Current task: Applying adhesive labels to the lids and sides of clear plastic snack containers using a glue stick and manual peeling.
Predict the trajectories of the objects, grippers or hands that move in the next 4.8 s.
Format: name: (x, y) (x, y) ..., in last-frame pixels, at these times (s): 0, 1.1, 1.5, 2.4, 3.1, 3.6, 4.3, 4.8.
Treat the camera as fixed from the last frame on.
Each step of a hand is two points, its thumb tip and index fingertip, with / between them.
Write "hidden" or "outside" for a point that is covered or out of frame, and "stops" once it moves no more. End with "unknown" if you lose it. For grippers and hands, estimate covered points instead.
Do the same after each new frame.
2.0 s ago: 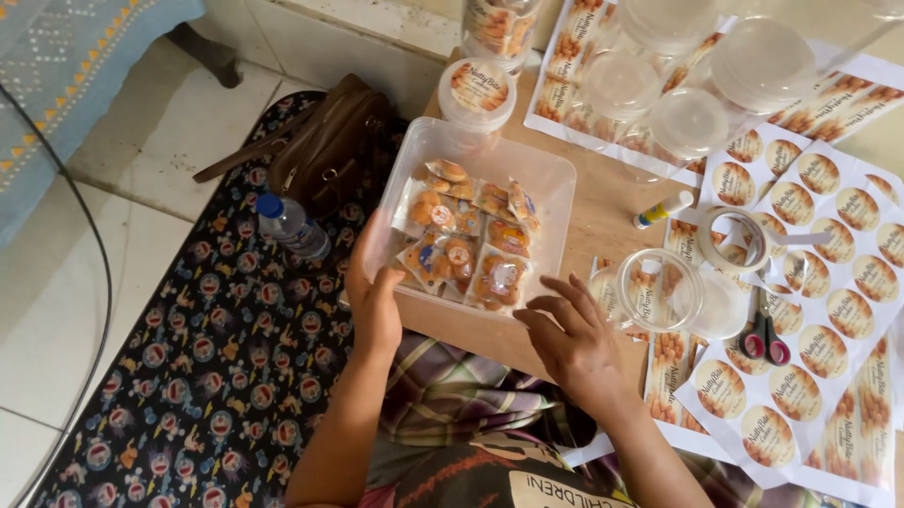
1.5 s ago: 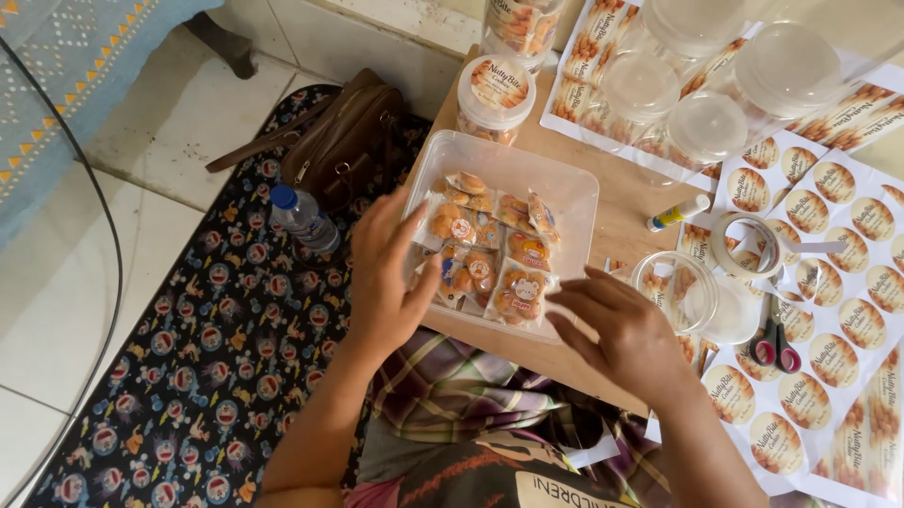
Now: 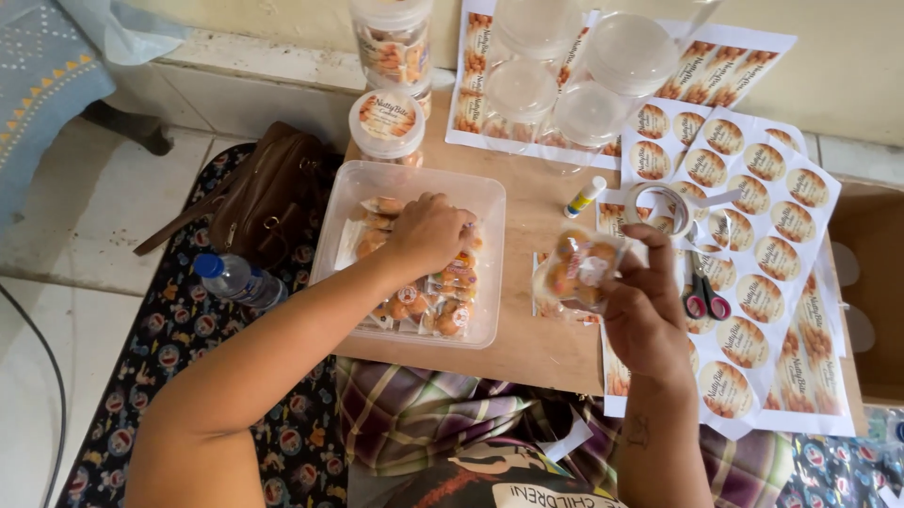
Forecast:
open clear plastic jar: (572, 286) (572, 286) (572, 286) (597, 324) (601, 342) (612, 339) (617, 315) (609, 310)
wrapped cookie packet: (583, 268) (673, 282) (669, 264) hidden hidden hidden hidden hidden
wrapped cookie packet: (466, 234) (631, 302) (611, 289) (613, 294) (631, 326) (627, 346) hidden hidden
left hand: (470, 232)/(468, 223) (621, 312)/(612, 298) (580, 302)/(595, 286) (578, 299)/(595, 283) (593, 310)/(613, 308) (589, 330)/(601, 336) (606, 327)/(614, 335) (600, 325)/(602, 326)
right hand: (610, 285)/(629, 235) (642, 326)/(654, 313) (617, 312)/(633, 279) (585, 365)/(576, 347) (607, 387)/(603, 377) (621, 384)/(615, 378) (616, 372)/(618, 360) (614, 356)/(624, 346)

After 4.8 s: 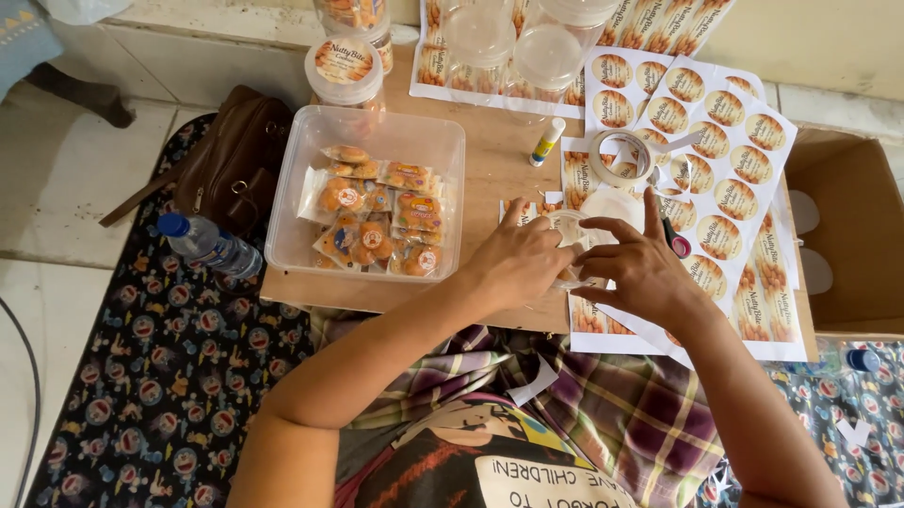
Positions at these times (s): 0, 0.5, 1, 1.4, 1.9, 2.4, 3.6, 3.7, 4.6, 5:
open clear plastic jar: (569, 247) (565, 241) (565, 238) (564, 238) (565, 238) (562, 238) (552, 240) (557, 245) (563, 254) (566, 244)
left hand: (559, 258)/(561, 261) (552, 290)/(548, 269) (555, 286)/(547, 265) (557, 285)/(553, 266) (556, 282)/(548, 263) (556, 285)/(540, 263) (548, 287)/(556, 255) (561, 293)/(554, 260) (552, 289)/(544, 268) (544, 274)/(574, 251)
right hand: (574, 290)/(583, 280) (573, 293)/(571, 277) (576, 290)/(565, 272) (579, 289)/(567, 271) (577, 289)/(565, 273) (577, 287)/(563, 269) (570, 288)/(565, 259) (577, 289)/(567, 243) unknown

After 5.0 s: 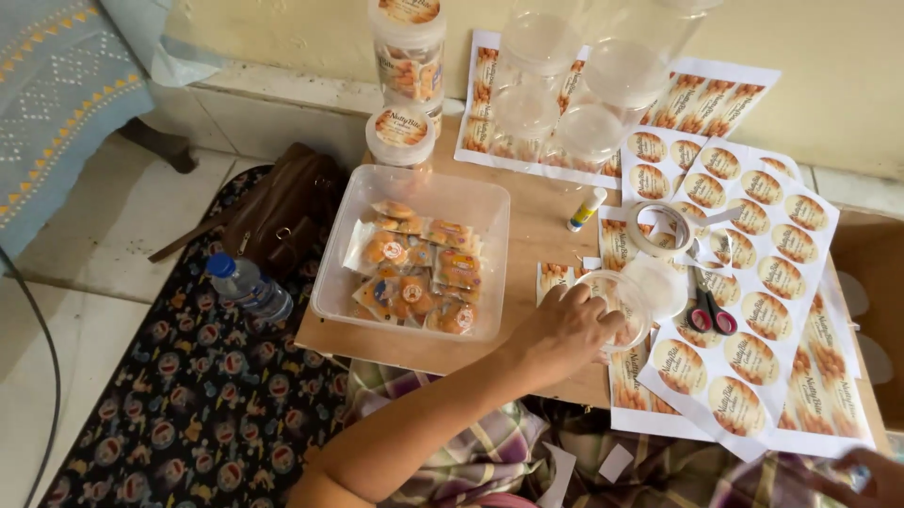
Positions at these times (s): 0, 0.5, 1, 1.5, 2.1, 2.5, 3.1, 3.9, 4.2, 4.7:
wrapped cookie packet with white back: (451, 234) (451, 234) (451, 234) (448, 230) (601, 206) (768, 377) (745, 334) (618, 297) (632, 299) (620, 309)
cookie packet with round red-white logo: (383, 250) (383, 250) hidden hidden (470, 239) (492, 305) (422, 278) hidden hidden hidden
left hand: (583, 343)/(616, 321) (444, 333)/(454, 307) (410, 244)/(400, 234) (406, 238)/(409, 232) (469, 236)/(486, 232) (485, 310)/(497, 294) (420, 273)/(422, 262) (449, 282)/(459, 262) (454, 284)/(463, 256) (460, 291)/(455, 243)
right hand: (812, 483)/(834, 477) (612, 350)/(602, 322) (456, 231)/(457, 218) (447, 249)/(448, 224) (604, 215)/(595, 188) (822, 391)/(775, 325) (783, 339)/(760, 286) (619, 318)/(632, 296) (625, 310)/(642, 302) (604, 304)/(618, 306)

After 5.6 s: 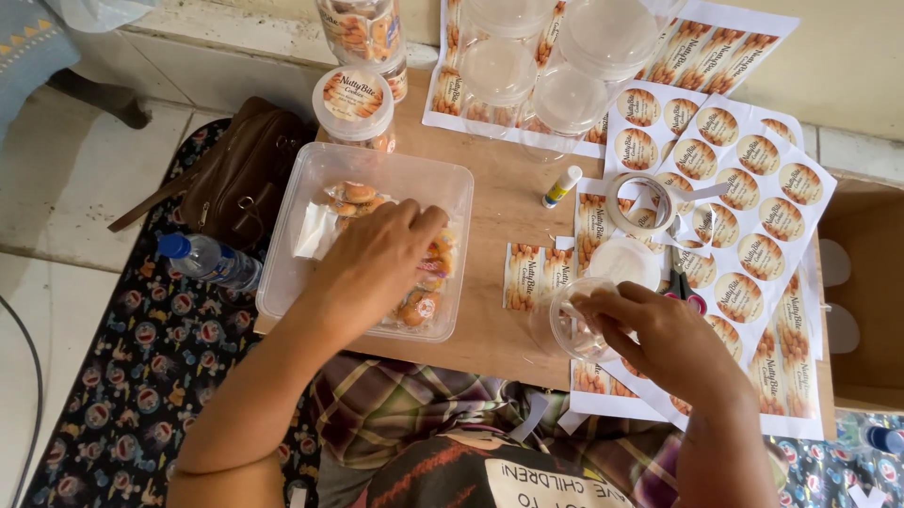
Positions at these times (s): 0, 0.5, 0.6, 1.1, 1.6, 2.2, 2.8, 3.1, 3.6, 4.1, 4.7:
open clear plastic jar: (579, 319) (568, 319) (572, 320) (563, 341) (570, 339) (565, 337) (569, 338) (567, 338) (570, 338) (563, 336) (571, 333)
cookie packet with orange print: (438, 246) (559, 310) (568, 310) (576, 291) (568, 296) (631, 323) (570, 326) (561, 328) hidden hidden hidden
left hand: (420, 271)/(430, 234) (515, 312)/(558, 292) (531, 316)/(575, 294) (570, 306)/(572, 269) (564, 320)/(559, 271) (562, 388)/(569, 284) (567, 391)/(557, 289) (565, 393)/(552, 290) (568, 390)/(554, 296) (572, 384)/(553, 303) (581, 383)/(561, 308)
right hand: (598, 321)/(579, 306) (581, 323)/(582, 302) (568, 332)/(576, 304) (555, 406)/(548, 355) (593, 385)/(594, 343) (617, 340)/(642, 312) (571, 352)/(558, 344) (578, 336)/(562, 336) (572, 352)/(558, 336) (562, 353)/(559, 337) (558, 353)/(573, 353)

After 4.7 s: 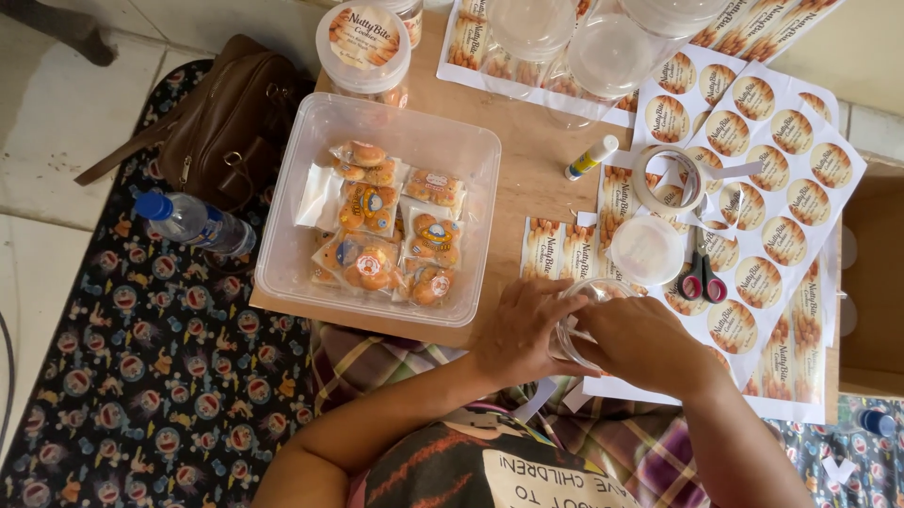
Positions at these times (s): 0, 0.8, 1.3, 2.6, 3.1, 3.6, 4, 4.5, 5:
open clear plastic jar: (593, 323) (600, 320) (601, 322) (566, 306) (574, 304) stops
cookie packet with yellow-blue logo: (435, 237) (435, 237) (435, 237) (435, 237) (435, 237) (435, 237) (443, 240) (513, 272) (517, 394)
left hand: (600, 375)/(588, 299) (612, 370)/(583, 306) (574, 365)/(599, 305) (420, 253)/(409, 202) (423, 251)/(412, 201) (428, 267)/(433, 218) (431, 262)/(436, 219) (507, 278)/(519, 262) (497, 434)/(506, 390)
right hand: (574, 341)/(588, 340) (602, 338)/(588, 333) (670, 328)/(666, 312) (543, 350)/(586, 274) (543, 348)/(584, 268) (547, 348)/(586, 270) (629, 363)/(693, 264) (624, 374)/(660, 301) (500, 396)/(504, 376)

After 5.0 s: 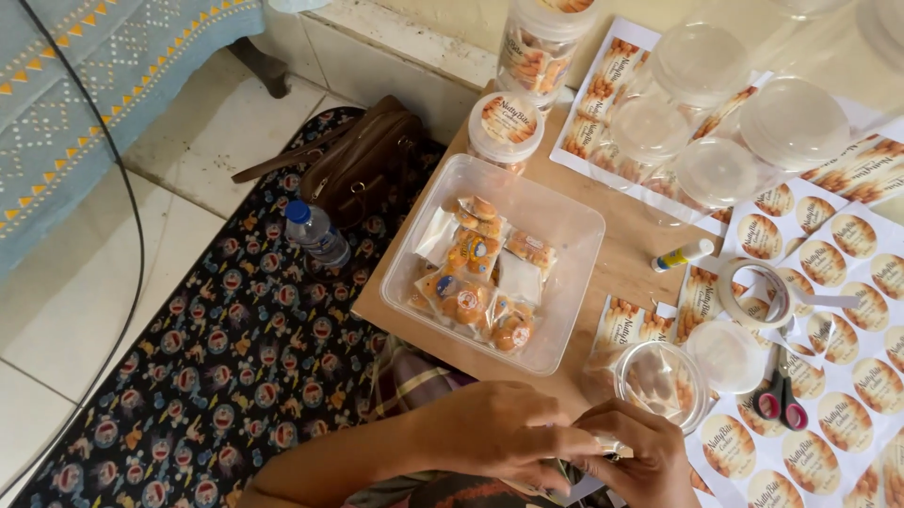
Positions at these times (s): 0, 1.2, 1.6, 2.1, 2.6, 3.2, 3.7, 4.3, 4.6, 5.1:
cookie packet with yellow-blue logo: (600, 447) (552, 493) (566, 487) (711, 446) (755, 445) (781, 439) (740, 418) (675, 377) (663, 378) (665, 381)
cookie packet with yellow-blue logo: (473, 254) (490, 253) (504, 253) (622, 407) (590, 373) (511, 289) stops
left hand: (565, 486)/(587, 443) (474, 235)/(510, 223) (473, 245)/(523, 213) (639, 444)/(614, 397) (585, 380)/(589, 362) (505, 301)/(498, 287) (504, 304)/(497, 292) (503, 309)/(497, 300) stops
right hand: (570, 452)/(574, 435) (540, 503)/(539, 476) (547, 504)/(547, 475) (709, 452)/(719, 434) (747, 458)/(781, 445) (771, 453)/(806, 445) (723, 433)/(764, 424) (680, 397)/(670, 389) (674, 399)/(654, 371) (679, 401)/(679, 370)

